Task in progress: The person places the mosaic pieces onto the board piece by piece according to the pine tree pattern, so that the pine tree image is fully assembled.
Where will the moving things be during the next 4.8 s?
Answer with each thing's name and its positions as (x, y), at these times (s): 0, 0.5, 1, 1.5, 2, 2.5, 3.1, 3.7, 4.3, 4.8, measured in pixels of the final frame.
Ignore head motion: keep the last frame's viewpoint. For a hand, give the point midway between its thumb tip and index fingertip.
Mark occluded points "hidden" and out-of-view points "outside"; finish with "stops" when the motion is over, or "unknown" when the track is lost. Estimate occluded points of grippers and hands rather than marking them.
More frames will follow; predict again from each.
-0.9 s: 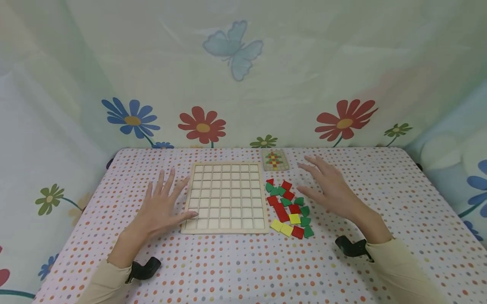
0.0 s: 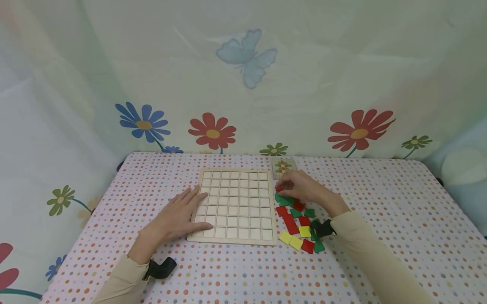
red triangle mosaic tile: (279, 189) (279, 190) (281, 189) (281, 187) (250, 176) (237, 176) stops
right hand: (288, 192) (290, 192) (290, 192) (289, 189) (261, 177) (247, 175) (243, 175) (242, 174) (248, 172) (287, 194)

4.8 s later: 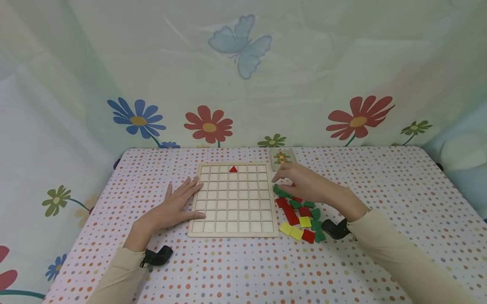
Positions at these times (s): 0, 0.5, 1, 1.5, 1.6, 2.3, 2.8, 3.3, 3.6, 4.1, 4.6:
green quarter-round mosaic tile: (277, 189) (277, 189) (277, 189) (277, 189) (277, 189) (277, 189) (277, 187) (277, 186) (278, 185) (280, 185) (267, 180)
right hand: (286, 186) (263, 177) (244, 171) (245, 170) (250, 171) (286, 191) (285, 189) (285, 189) (285, 189) (288, 189) (278, 181)

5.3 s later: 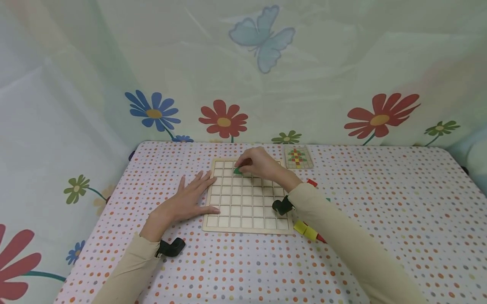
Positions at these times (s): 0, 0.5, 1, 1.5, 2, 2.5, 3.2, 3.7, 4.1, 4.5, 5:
red square mosaic tile: (312, 183) (312, 183) (312, 183) (312, 183) (312, 183) (311, 183) (311, 183) (310, 181) (311, 181) (310, 178) (254, 168)
right hand: (248, 171) (247, 171) (245, 171) (245, 172) (248, 174) (289, 202) (319, 187) (320, 184) (320, 183) (317, 180) (265, 168)

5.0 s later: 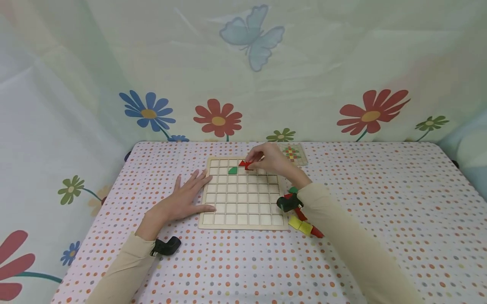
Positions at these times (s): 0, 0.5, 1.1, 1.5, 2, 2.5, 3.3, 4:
right hand: (259, 166) (251, 168) (250, 168) (250, 167) (254, 172) (301, 193) (329, 199) (331, 199)

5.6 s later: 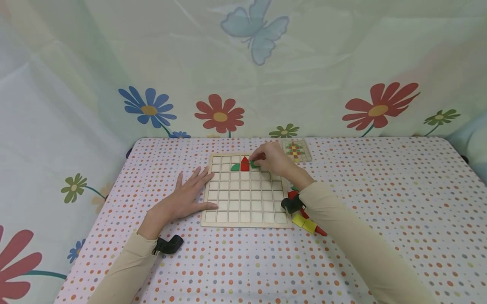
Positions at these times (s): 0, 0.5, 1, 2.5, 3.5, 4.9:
green quarter-round mosaic tile: hidden hidden hidden (298, 188) (298, 186) (226, 175)
right hand: (262, 163) (261, 165) (262, 165) (308, 193) (308, 190) (236, 173)

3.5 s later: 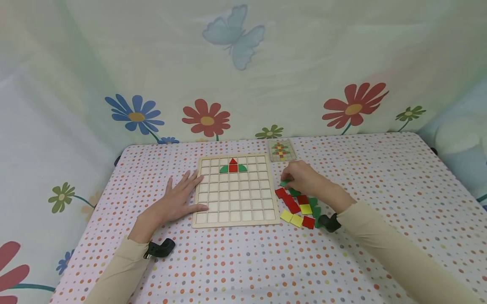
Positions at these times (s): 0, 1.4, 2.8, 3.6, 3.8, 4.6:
green quarter-round mosaic tile: (285, 183) (215, 176) stops
right hand: (294, 187) (225, 174) (223, 177) (283, 192) (296, 194) (287, 193)

